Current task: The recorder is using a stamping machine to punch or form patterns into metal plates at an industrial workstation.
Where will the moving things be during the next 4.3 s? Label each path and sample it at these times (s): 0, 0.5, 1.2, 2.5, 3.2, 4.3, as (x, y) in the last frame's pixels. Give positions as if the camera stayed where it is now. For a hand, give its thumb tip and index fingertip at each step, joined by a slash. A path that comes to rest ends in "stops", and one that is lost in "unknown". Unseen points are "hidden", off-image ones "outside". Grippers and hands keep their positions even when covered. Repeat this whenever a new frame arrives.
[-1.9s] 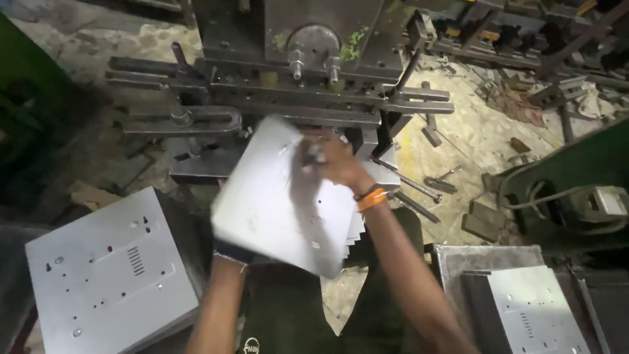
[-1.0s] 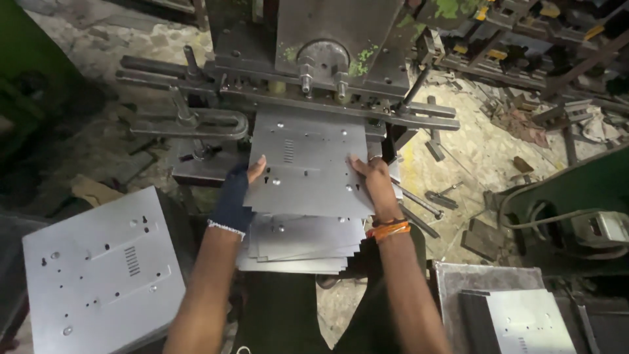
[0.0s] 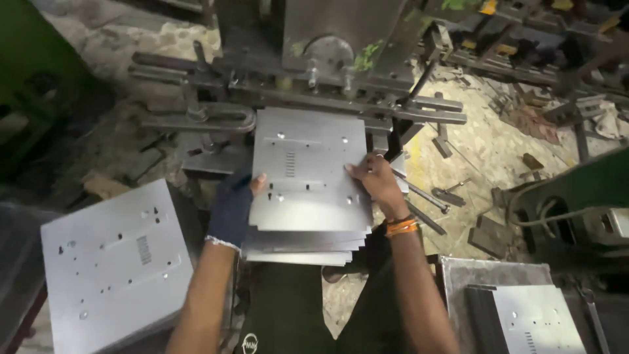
perforated square metal plate: (310, 170) (295, 218) stops
perforated square metal plate: (118, 263) (115, 262) (131, 250) (306, 158) (294, 215) (308, 161)
left hand: (262, 176)/(261, 169) (78, 281)/(41, 284) (103, 281)/(87, 274) (266, 151)/(266, 150) (241, 196)/(271, 190) (275, 142)/(266, 139)
right hand: (351, 161)/(356, 164) (179, 260)/(196, 229) (198, 259)/(200, 233) (352, 156)/(358, 158) (303, 185)/(292, 151) (353, 157)/(352, 160)

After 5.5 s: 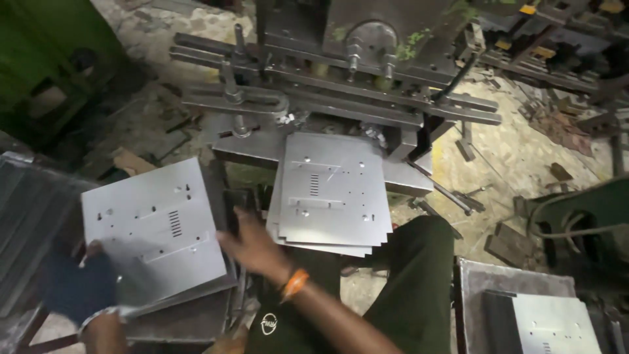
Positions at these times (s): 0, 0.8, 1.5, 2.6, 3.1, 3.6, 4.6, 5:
perforated square metal plate: (154, 232) (156, 214) (345, 149) (329, 175) (337, 207) (342, 150) stops
left hand: (94, 244)/(75, 245) (121, 237)/(107, 253) (309, 139)/(306, 135) (268, 162)/(302, 160) (306, 213)/(308, 198) (303, 144)/(299, 148) (300, 129)/(291, 128) (300, 129)/(283, 114)
right hand: (218, 234)/(228, 212) (209, 233)/(216, 209) (388, 145)/(389, 154) (369, 158)/(380, 142) (329, 201)/(336, 172) (393, 149)/(393, 142) (387, 142)/(386, 141) (385, 143)/(389, 139)

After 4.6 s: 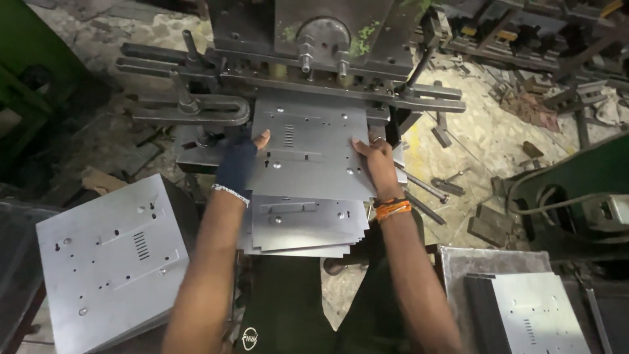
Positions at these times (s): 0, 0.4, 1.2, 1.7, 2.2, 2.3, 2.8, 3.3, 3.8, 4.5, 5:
perforated square metal plate: (310, 147) (311, 147) (307, 147) (303, 192) stops
perforated square metal plate: (114, 259) (114, 259) (114, 259) (114, 259) (120, 255) (119, 256) (145, 236) (318, 155) (311, 150) (309, 169) (309, 208)
left hand: (268, 133)/(261, 132) (269, 133)/(251, 119) (263, 132)/(260, 130) (173, 188)/(164, 177) (85, 274)/(67, 296) (79, 271)/(64, 297) (106, 269)/(97, 256) (282, 166)/(278, 149) (269, 143)/(268, 137) (266, 167)/(281, 164) (273, 216)/(282, 204)
right hand: (356, 138)/(357, 137) (355, 139)/(360, 135) (351, 140)/(353, 134) (324, 167)/(328, 146) (153, 268)/(195, 233) (152, 274)/(193, 234) (207, 259)/(208, 226) (365, 158)/(369, 165) (355, 141)/(353, 144) (344, 152)/(358, 137) (310, 191)/(316, 159)

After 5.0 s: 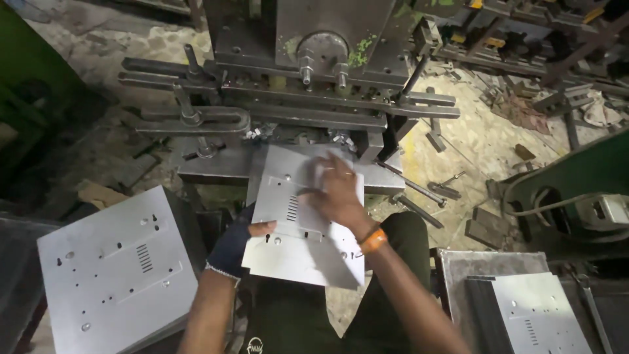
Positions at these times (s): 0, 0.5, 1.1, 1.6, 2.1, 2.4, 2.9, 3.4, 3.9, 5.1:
perforated square metal plate: (307, 215) (313, 159) (307, 156) (308, 183) (295, 211) stops
perforated square metal plate: (117, 269) (117, 269) (117, 269) (117, 269) (130, 269) (125, 268) (111, 254) (291, 183) (307, 157) (294, 186)
left hand: (271, 224)/(280, 212) (267, 151)/(270, 156) (263, 147)/(265, 148) (246, 178)/(243, 173) (78, 312)/(53, 322) (87, 301)/(80, 329) (75, 286)/(83, 309) (246, 202)/(239, 179) (262, 154)/(259, 153) (230, 181)/(277, 179)
right hand: (307, 198)/(313, 166) (360, 152)/(360, 149) (352, 146)/(358, 141) (359, 156)/(362, 153) (183, 270)/(196, 239) (162, 289)/(182, 253) (158, 269)/(161, 238) (339, 186)/(344, 178) (350, 153)/(349, 153) (334, 171)/(341, 144)

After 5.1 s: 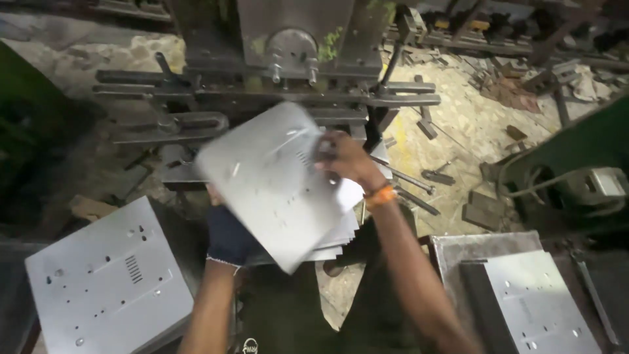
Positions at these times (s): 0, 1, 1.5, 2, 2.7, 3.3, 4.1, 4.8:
perforated square metal plate: (277, 184) (285, 160) (278, 154) (260, 182) (266, 202) stops
perforated square metal plate: (108, 281) (108, 281) (108, 281) (108, 281) (104, 276) (226, 219) (292, 152) (290, 151)
left hand: (213, 184)/(261, 178) (249, 151)/(247, 149) (244, 147)/(247, 152) (227, 180)/(223, 172) (59, 291)/(66, 321) (182, 242)/(171, 225) (253, 145)/(248, 145) (250, 143)/(249, 153)
right hand: (316, 166)/(322, 139) (335, 143)/(339, 152) (328, 140)/(330, 141) (331, 155)/(343, 131) (134, 279)/(162, 244) (278, 207)/(295, 212) (336, 142)/(346, 138) (328, 139)/(335, 130)

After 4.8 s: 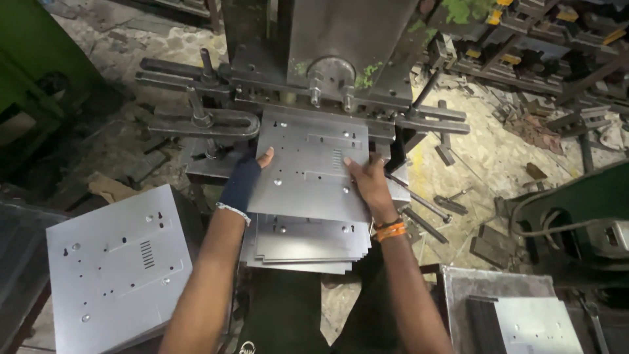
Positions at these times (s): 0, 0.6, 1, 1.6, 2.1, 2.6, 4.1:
perforated square metal plate: (311, 165) (309, 232) (316, 174) (309, 163) (305, 169) (292, 236) (292, 236)
perforated square metal plate: (120, 266) (120, 266) (120, 266) (120, 266) (120, 266) (133, 265) (315, 173)
left hand: (271, 151)/(268, 160) (270, 229)/(280, 232) (278, 163)/(286, 165) (276, 145)/(265, 140) (268, 154)/(263, 160) (84, 267)/(51, 267) (277, 162)/(266, 154)
right hand: (351, 159)/(358, 150) (292, 219)/(304, 173) (363, 173)/(360, 166) (356, 156)/(362, 152) (354, 159)/(365, 156) (188, 248)/(208, 222) (359, 163)/(363, 157)

